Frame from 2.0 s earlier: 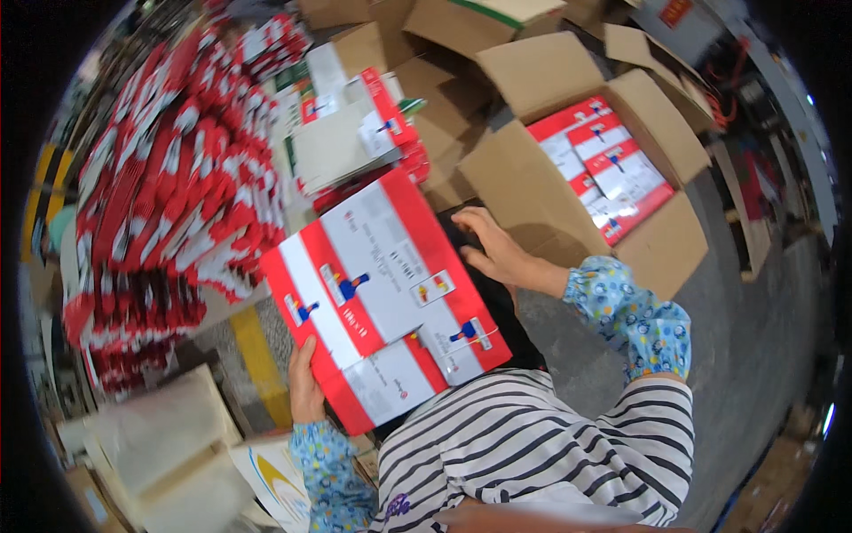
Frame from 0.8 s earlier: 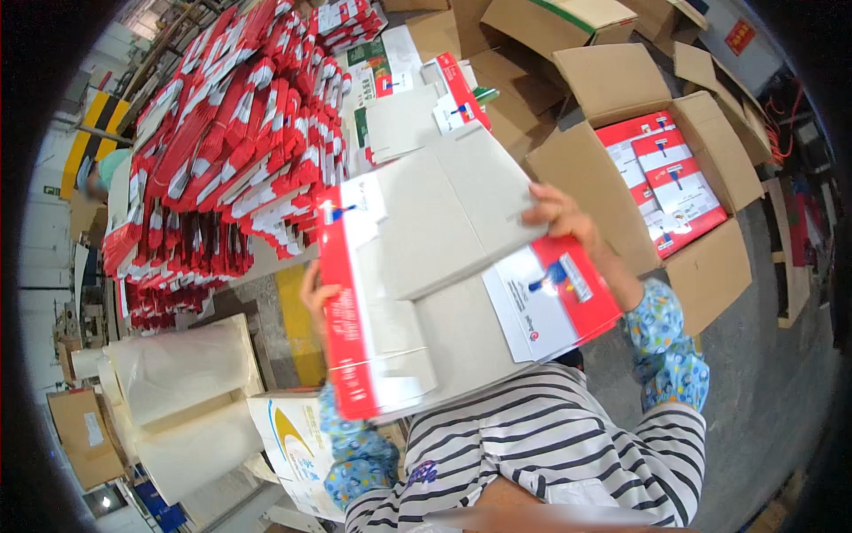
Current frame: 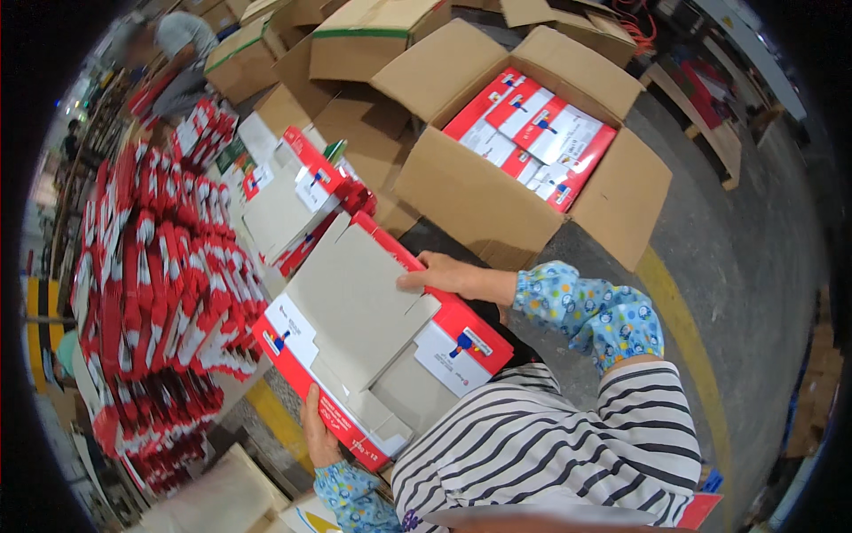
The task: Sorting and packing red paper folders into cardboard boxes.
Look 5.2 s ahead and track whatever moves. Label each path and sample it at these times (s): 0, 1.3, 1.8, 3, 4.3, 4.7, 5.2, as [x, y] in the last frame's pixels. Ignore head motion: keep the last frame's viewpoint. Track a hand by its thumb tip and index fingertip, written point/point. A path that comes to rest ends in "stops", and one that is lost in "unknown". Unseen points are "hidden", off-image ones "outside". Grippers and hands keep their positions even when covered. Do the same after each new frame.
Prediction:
bundle of flat red and white paper folders: [377, 336] [516, 144] [524, 141] [515, 139] [522, 122] stops
left hand: [312, 387]/[318, 379] [502, 167]/[498, 172] [505, 169]/[496, 174] [499, 177]/[488, 161] [324, 331]/[313, 319] [333, 316]/[330, 313] [329, 314]/[325, 314]
right hand: [400, 285]/[409, 275] [552, 101]/[553, 94] [549, 150]/[553, 141] [539, 147]/[540, 127] [417, 271]/[399, 257] [401, 250]/[392, 247] [469, 258]/[458, 246]

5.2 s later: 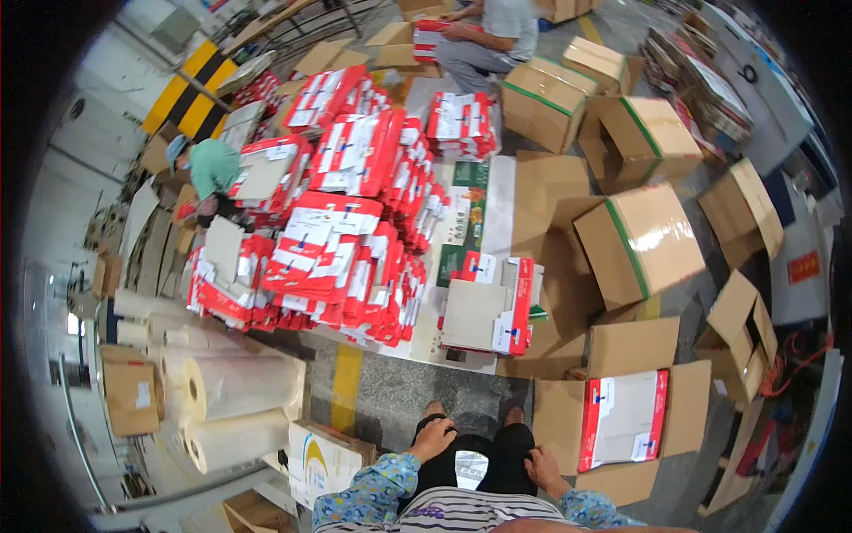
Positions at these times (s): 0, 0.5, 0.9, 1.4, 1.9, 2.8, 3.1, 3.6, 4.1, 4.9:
left hand: [454, 434]/[451, 424] [447, 399]/[447, 390] [394, 332]/[397, 323] [307, 242]/[318, 226] [70, 326]/[64, 323] [68, 294]/[67, 304] [75, 289]/[76, 297] [244, 216]/[259, 203] [343, 260]/[340, 263] [380, 283]/[380, 283]
right hand: [524, 464]/[527, 453] [557, 457]/[556, 459] [520, 450]/[525, 447] [515, 444]/[519, 442] [518, 446]/[522, 444] [513, 444]/[516, 443] stops

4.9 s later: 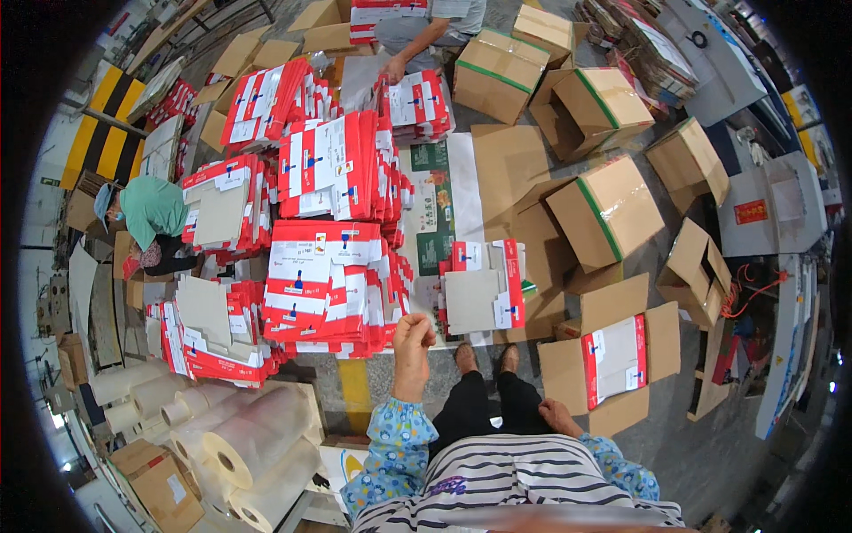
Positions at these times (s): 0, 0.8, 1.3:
left hand: [425, 320]/[423, 319] [415, 296]/[417, 296] [438, 271]/[434, 277]
right hand: [538, 410]/[539, 407] [536, 362]/[536, 362] [546, 265]/[541, 269]

